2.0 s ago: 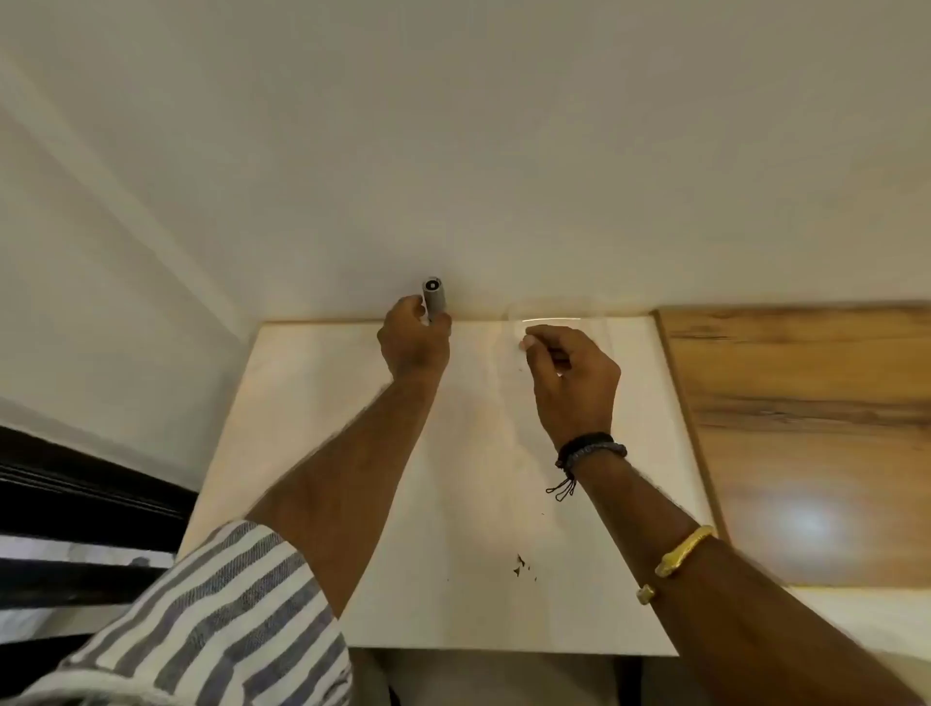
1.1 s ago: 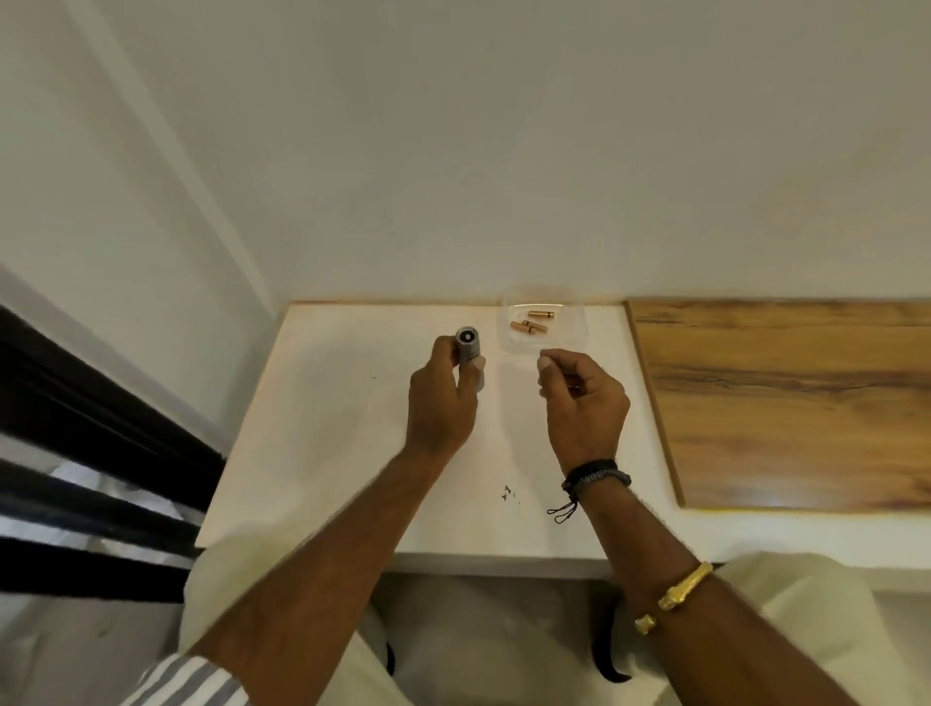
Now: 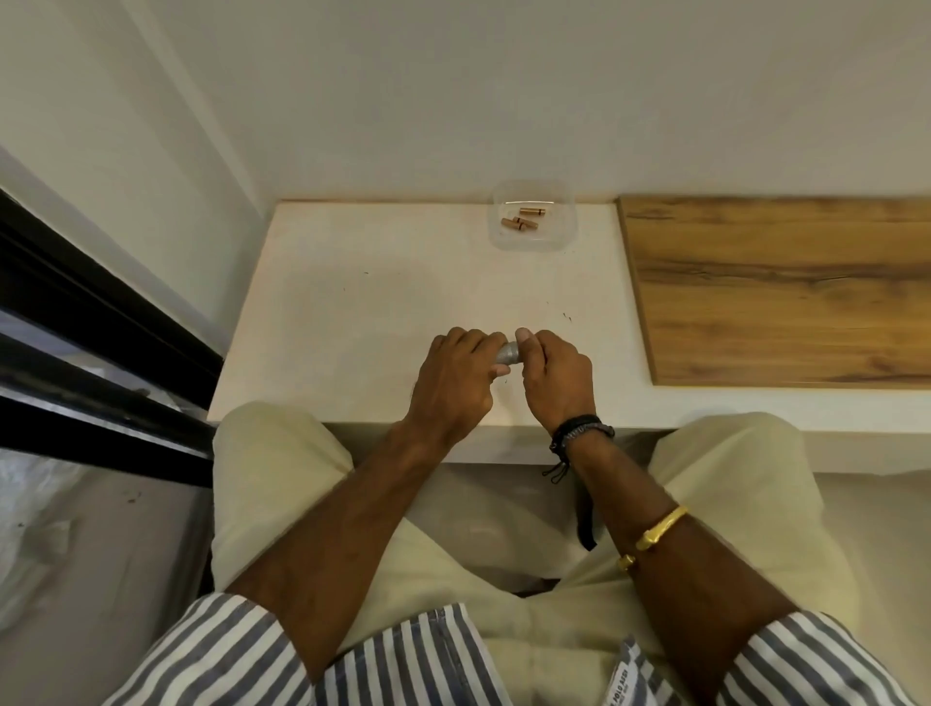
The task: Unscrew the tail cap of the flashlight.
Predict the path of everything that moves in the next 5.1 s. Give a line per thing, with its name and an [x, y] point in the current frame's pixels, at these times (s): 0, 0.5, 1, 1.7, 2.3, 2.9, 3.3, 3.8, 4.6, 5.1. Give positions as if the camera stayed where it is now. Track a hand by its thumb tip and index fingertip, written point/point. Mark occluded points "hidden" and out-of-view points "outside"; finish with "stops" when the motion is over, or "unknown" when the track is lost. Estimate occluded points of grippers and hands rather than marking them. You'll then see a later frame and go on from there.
right hand: [527, 331]/[523, 361] [518, 331]/[520, 354] [523, 332]/[519, 347] [527, 334]/[521, 358] [527, 334]/[522, 347] [526, 334]/[523, 347] [522, 366]/[513, 341] [526, 355]/[518, 348] [519, 369]/[515, 337] [521, 358]/[520, 342]

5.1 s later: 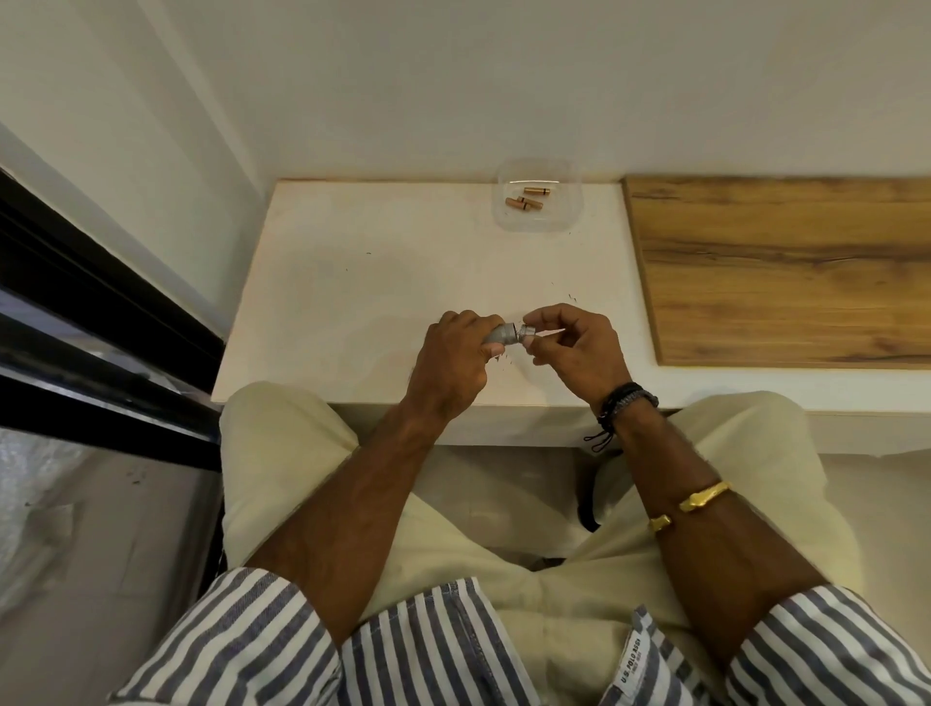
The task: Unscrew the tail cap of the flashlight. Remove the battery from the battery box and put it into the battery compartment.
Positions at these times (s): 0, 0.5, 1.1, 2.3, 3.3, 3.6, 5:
gray flashlight body: [500, 335] [499, 327] [499, 331] [491, 305] [476, 295] [478, 285] [478, 294]
round gray tail cap: [528, 335] [562, 318] [561, 330] hidden hidden hidden hidden
black battery holder: hidden hidden hidden [532, 311] [531, 308] [523, 308] [505, 343]
left hand: [493, 343]/[497, 324] [494, 338]/[500, 324] [494, 341]/[499, 322] [479, 311]/[493, 293] [482, 303]/[474, 275] [483, 305]/[474, 284] [504, 340]/[503, 316]
right hand: [527, 338]/[527, 322] [557, 320]/[568, 308] [556, 329]/[569, 319] [552, 316]/[549, 314] [552, 318]/[546, 313] [545, 317]/[537, 311] [523, 343]/[513, 340]

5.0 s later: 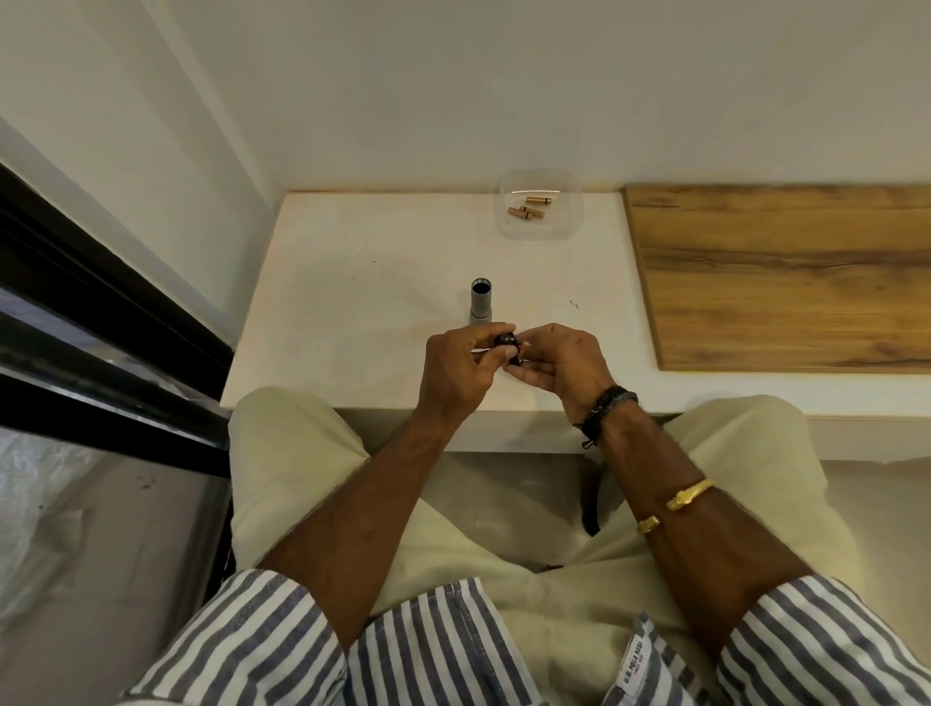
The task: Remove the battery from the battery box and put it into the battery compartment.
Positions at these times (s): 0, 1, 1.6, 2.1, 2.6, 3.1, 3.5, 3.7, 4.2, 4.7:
black battery holder: [508, 348] [509, 345] [513, 349] [511, 348] [498, 347] [501, 365] [500, 364] [496, 356] stops
silver and orange battery: hidden [573, 312] [577, 336] hidden hidden hidden hidden hidden hidden [572, 333]
copper-colored battery: hidden hidden [514, 345] [512, 343] [504, 341] [510, 361] [507, 359] [506, 353] [521, 336] [585, 331]
left hand: [506, 344]/[506, 321] [494, 341]/[501, 328] [502, 345]/[510, 324] [501, 341]/[514, 324] [492, 333]/[500, 327] [499, 350]/[503, 343] [497, 349]/[501, 343] [493, 342]/[497, 335] [488, 345]/[491, 332] [496, 348]/[505, 337]
right hand: [525, 347]/[515, 345] [584, 321]/[586, 313] [579, 338]/[582, 334] [575, 326]/[578, 321] [513, 352]/[509, 331] [514, 370]/[505, 345] [512, 365]/[501, 348] [516, 359]/[499, 347] [530, 341]/[528, 335] [594, 334]/[590, 329]

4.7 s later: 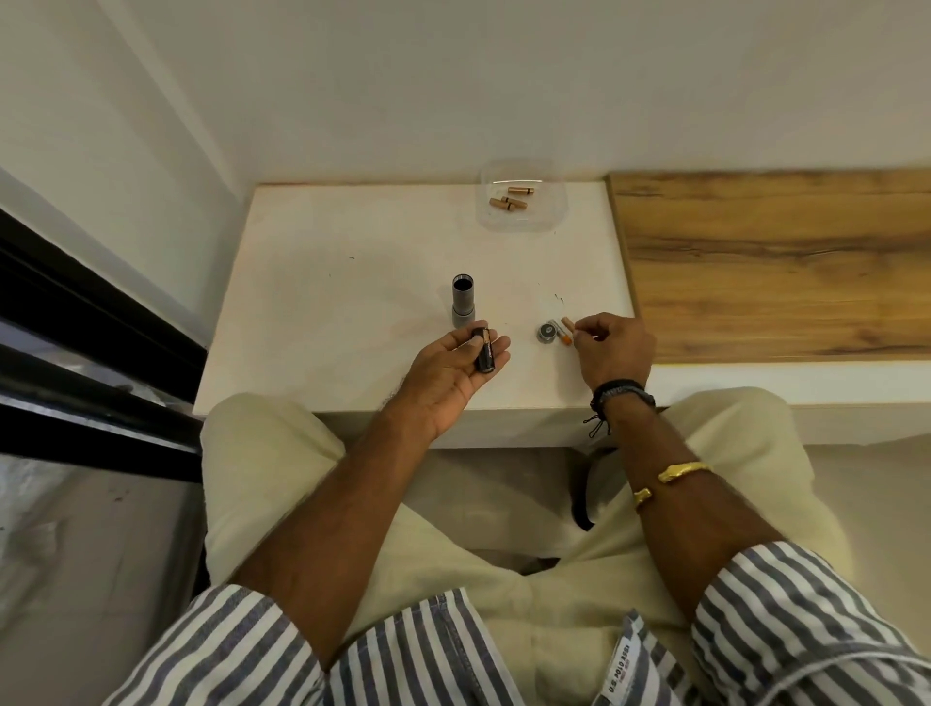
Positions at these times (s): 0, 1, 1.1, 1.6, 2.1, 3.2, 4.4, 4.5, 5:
black battery holder: [483, 351] [492, 353] [493, 352] [496, 358] [503, 362] [483, 342] [478, 326] [464, 306] [424, 266]
left hand: [480, 346]/[489, 335] [483, 342]/[491, 328] [483, 340]/[491, 327] [490, 347]/[497, 334] [498, 352]/[508, 336] [478, 337]/[481, 326] [467, 318]/[472, 304] [453, 298]/[459, 284] [408, 259]/[417, 250]
right hand: [580, 329]/[575, 324] [496, 339]/[491, 338] [497, 340]/[490, 339] [503, 345]/[493, 339] [514, 361]/[501, 345] [590, 317]/[594, 312] [581, 318]/[580, 310] [570, 299]/[569, 292] [510, 197]/[506, 190]

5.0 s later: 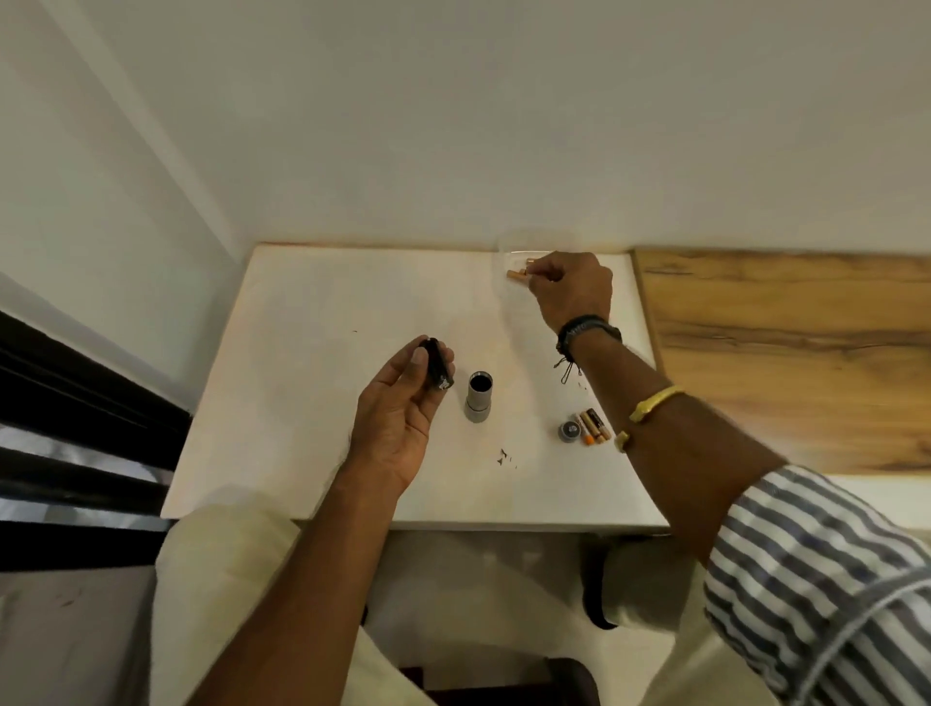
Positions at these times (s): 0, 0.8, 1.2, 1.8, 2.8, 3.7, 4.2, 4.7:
black battery holder: [436, 362] [445, 370] [458, 392] [489, 440] [495, 452] [443, 403] [427, 387] [423, 392]
copper battery with dark band: [518, 275] [522, 262] [518, 316] [507, 444] [504, 459] [436, 412] hidden hidden
left hand: [419, 357]/[430, 342] [429, 364]/[439, 350] [446, 387]/[451, 363] [482, 431]/[482, 409] [489, 440]/[488, 416] [426, 397]/[439, 381] [414, 380]/[424, 367] [410, 384]/[421, 370]
right hand: [533, 278]/[528, 270] [521, 259]/[526, 260] [529, 318]/[521, 312] [529, 432]/[519, 426] [512, 445]/[511, 429] [545, 372]/[545, 359] [538, 276]/[539, 269] [532, 266]/[550, 254]

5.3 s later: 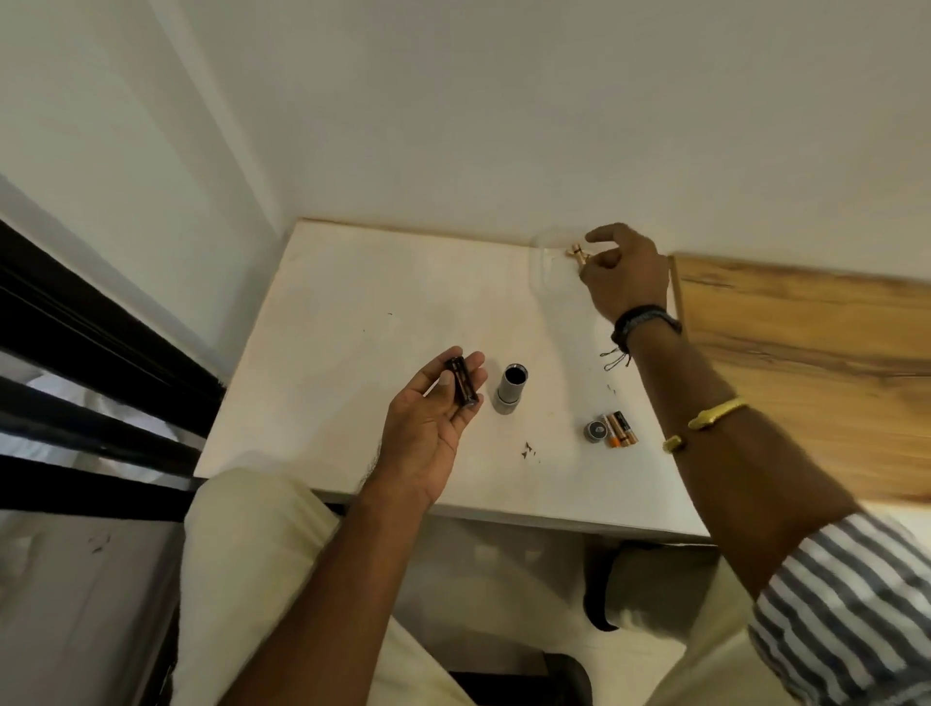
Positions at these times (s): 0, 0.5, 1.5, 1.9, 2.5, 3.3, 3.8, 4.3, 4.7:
black battery holder: [461, 380] [514, 416] [505, 415] [478, 391] [461, 363] [473, 365] [492, 386] [530, 426] [523, 426]
copper battery with dark band: [579, 258] [547, 397] [510, 410] [474, 389] [474, 379] [474, 368] hidden hidden hidden
copper battery with dark band: [578, 256] [578, 256] [578, 256] [578, 256] [578, 256] [574, 250] [583, 320] [556, 424] [543, 433]
left hand: [449, 373]/[461, 353] [505, 406]/[513, 380] [492, 405]/[498, 381] [475, 386]/[476, 368] [449, 361]/[457, 343] [460, 370]/[473, 350] [483, 383]/[491, 361] [519, 422]/[526, 392] [517, 422]/[522, 392]
right hand: [597, 269]/[587, 242] [548, 408]/[555, 380] [526, 445]/[522, 430] [543, 405]/[544, 389] [586, 263]/[585, 254] [583, 261]/[570, 242] [587, 335]/[586, 314] [564, 447]/[559, 407] [556, 458]/[552, 428]

